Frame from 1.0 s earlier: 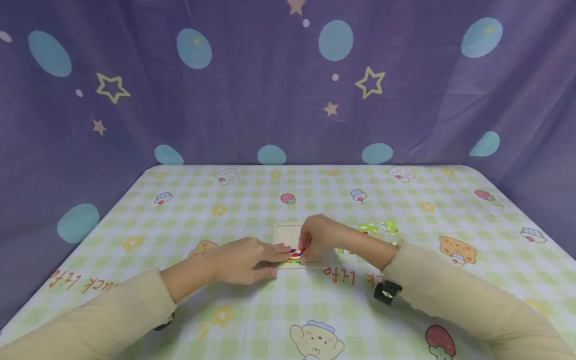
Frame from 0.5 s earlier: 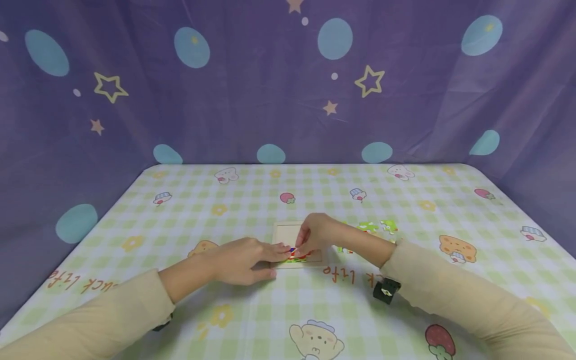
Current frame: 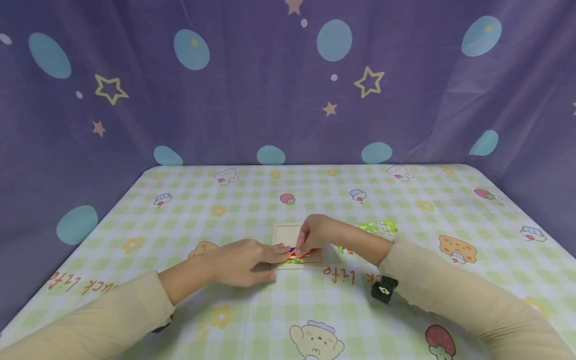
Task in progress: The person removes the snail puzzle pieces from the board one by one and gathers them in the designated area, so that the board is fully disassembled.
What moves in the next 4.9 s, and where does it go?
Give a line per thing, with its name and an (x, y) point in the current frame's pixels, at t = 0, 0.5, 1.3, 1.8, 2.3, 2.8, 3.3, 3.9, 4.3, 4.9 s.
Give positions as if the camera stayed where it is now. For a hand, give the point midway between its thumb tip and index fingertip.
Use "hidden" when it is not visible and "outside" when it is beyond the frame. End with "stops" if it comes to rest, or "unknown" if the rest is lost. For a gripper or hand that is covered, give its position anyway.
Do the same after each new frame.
red and blue snail shell puzzle piece: (298, 254) (299, 255) (328, 249) (346, 256) (372, 267) (379, 271) stops
right hand: (293, 253) (293, 253) (324, 248) (341, 254) (367, 265) (375, 270) (378, 269) (377, 270) (375, 269) (352, 253)

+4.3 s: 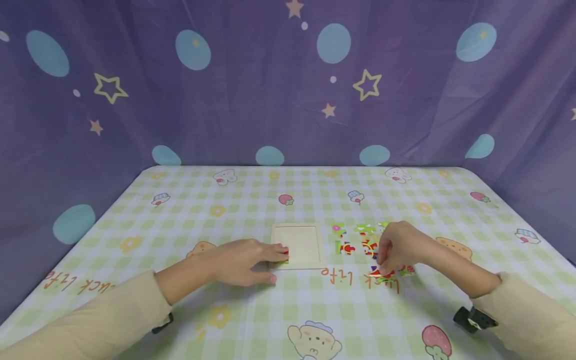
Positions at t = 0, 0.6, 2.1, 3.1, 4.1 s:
green corner puzzle piece: (284, 260) (284, 260) (282, 256) (282, 256) (317, 260)
right hand: (374, 269) (350, 253) (278, 249) (273, 252) (307, 254)

